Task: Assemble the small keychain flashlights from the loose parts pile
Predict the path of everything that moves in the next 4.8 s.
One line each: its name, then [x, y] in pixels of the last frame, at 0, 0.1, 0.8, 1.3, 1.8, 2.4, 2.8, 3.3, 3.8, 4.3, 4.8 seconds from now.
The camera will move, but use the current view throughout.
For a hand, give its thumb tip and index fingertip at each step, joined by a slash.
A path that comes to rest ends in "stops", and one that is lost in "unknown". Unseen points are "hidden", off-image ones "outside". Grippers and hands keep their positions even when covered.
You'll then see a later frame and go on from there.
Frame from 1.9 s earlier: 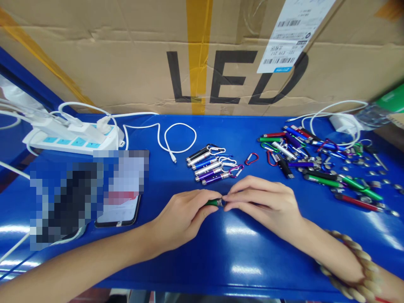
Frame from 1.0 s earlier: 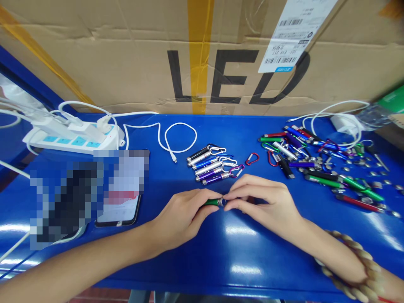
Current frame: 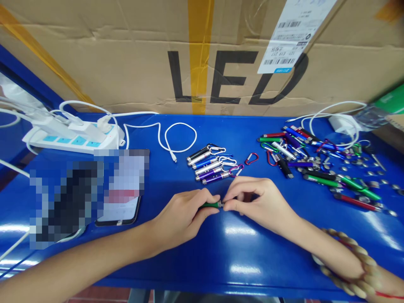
left hand: [215, 207]/[215, 211] [215, 207]/[215, 209] [218, 207]/[226, 201] [218, 207]/[225, 201] [218, 207]/[228, 203] [215, 203]/[223, 200] [215, 203]/[224, 200] [215, 204]/[224, 201] stops
right hand: [220, 204]/[224, 206] [220, 204]/[225, 206] [219, 205]/[227, 207] [219, 205]/[228, 206] [220, 205]/[230, 205] [235, 201]/[227, 200] [235, 204]/[225, 204] [236, 200]/[226, 203] stops

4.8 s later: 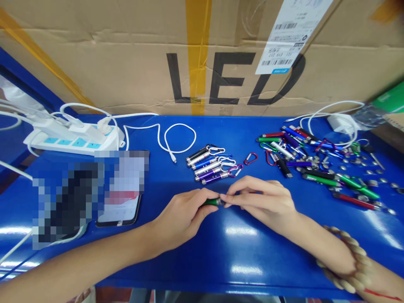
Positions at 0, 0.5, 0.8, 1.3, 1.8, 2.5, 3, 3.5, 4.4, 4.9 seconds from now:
left hand: [214, 204]/[223, 204] [214, 204]/[222, 203] [214, 205]/[223, 203] [214, 203]/[223, 202] [214, 204]/[222, 202] [215, 204]/[223, 203] [213, 204]/[217, 207] [214, 205]/[215, 209] [216, 202]/[223, 195] [212, 200]/[219, 195]
right hand: [234, 199]/[224, 202] [233, 199]/[225, 202] [233, 198]/[224, 202] [234, 199]/[225, 203] [234, 199]/[223, 201] [233, 200]/[223, 201] [224, 203]/[222, 206] [212, 210]/[225, 210] [216, 202]/[233, 210] [218, 201]/[222, 200]

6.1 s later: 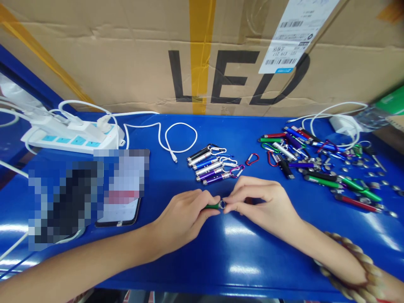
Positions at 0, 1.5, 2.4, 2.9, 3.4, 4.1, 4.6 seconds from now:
green keychain flashlight with metal ring: [214, 205] [213, 202] [214, 207] [217, 215] [216, 213] [215, 207] [218, 206]
left hand: [218, 207]/[216, 212] [214, 202]/[221, 203] [218, 207]/[216, 210] [220, 215]/[214, 222] [215, 210]/[214, 218] [219, 208]/[219, 207] [217, 205]/[220, 208]
right hand: [223, 205]/[224, 208] [226, 206]/[223, 200] [219, 212]/[225, 213] [225, 214]/[224, 225] [221, 210]/[223, 223] [219, 205]/[231, 228] [220, 210]/[227, 219]

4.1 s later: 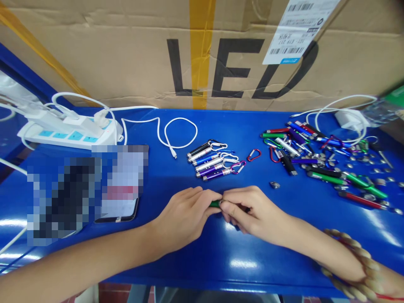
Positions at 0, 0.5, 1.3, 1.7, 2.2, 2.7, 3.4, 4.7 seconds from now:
green keychain flashlight with metal ring: [215, 204] [218, 202] [219, 204] [218, 204] [219, 207] [219, 204] [209, 190] [213, 199]
left hand: [219, 204]/[219, 203] [217, 201]/[220, 205] [218, 204]/[219, 207] [217, 204]/[219, 209] [214, 204]/[215, 214] [218, 204]/[228, 193] [209, 193]/[218, 187] [212, 200]/[218, 202]
right hand: [219, 201]/[231, 225] [220, 206]/[227, 215] [224, 204]/[231, 202] [222, 205]/[233, 203] [221, 204]/[228, 214] [223, 200]/[234, 222] [227, 194]/[225, 184] [218, 198]/[222, 200]

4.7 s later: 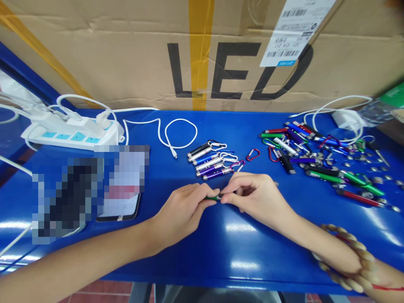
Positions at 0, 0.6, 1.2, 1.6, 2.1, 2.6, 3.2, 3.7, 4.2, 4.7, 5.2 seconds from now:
green keychain flashlight with metal ring: [213, 198] [214, 197] [211, 190] [215, 195] [216, 199] [215, 197] [213, 196] [215, 195] [215, 196] [214, 199] [211, 201]
left hand: [212, 198]/[218, 201] [215, 198]/[226, 193] [210, 192]/[219, 187] [215, 198]/[223, 195] [216, 202]/[224, 198] [214, 201]/[223, 199] [213, 198]/[225, 195] [213, 195]/[223, 191] [211, 197]/[223, 191] [214, 201]/[223, 201] [211, 201]/[218, 201]
right hand: [218, 196]/[222, 198] [217, 198]/[230, 204] [228, 196]/[220, 187] [230, 199]/[223, 195] [230, 199]/[223, 200] [227, 200]/[221, 195] [230, 199]/[221, 199] [232, 198]/[222, 195] [235, 195]/[223, 197] [227, 199]/[224, 206] [218, 202]/[221, 204]

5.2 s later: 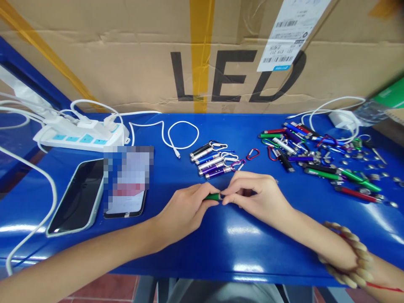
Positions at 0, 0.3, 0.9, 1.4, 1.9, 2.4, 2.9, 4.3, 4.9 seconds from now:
left hand: [214, 197]/[220, 198] [215, 198]/[219, 200] [214, 194]/[217, 200] [215, 195]/[219, 197] [218, 200]/[231, 197] [218, 202]/[230, 200] [216, 198]/[226, 196] [217, 204]/[219, 208] [216, 198]/[221, 200]
right hand: [220, 198]/[223, 200] [219, 198]/[223, 200] [219, 196]/[228, 201] [217, 201]/[226, 198] [218, 207]/[228, 202] [218, 210]/[231, 207] [217, 204]/[226, 199] [219, 202]/[226, 204] [219, 197]/[226, 204]

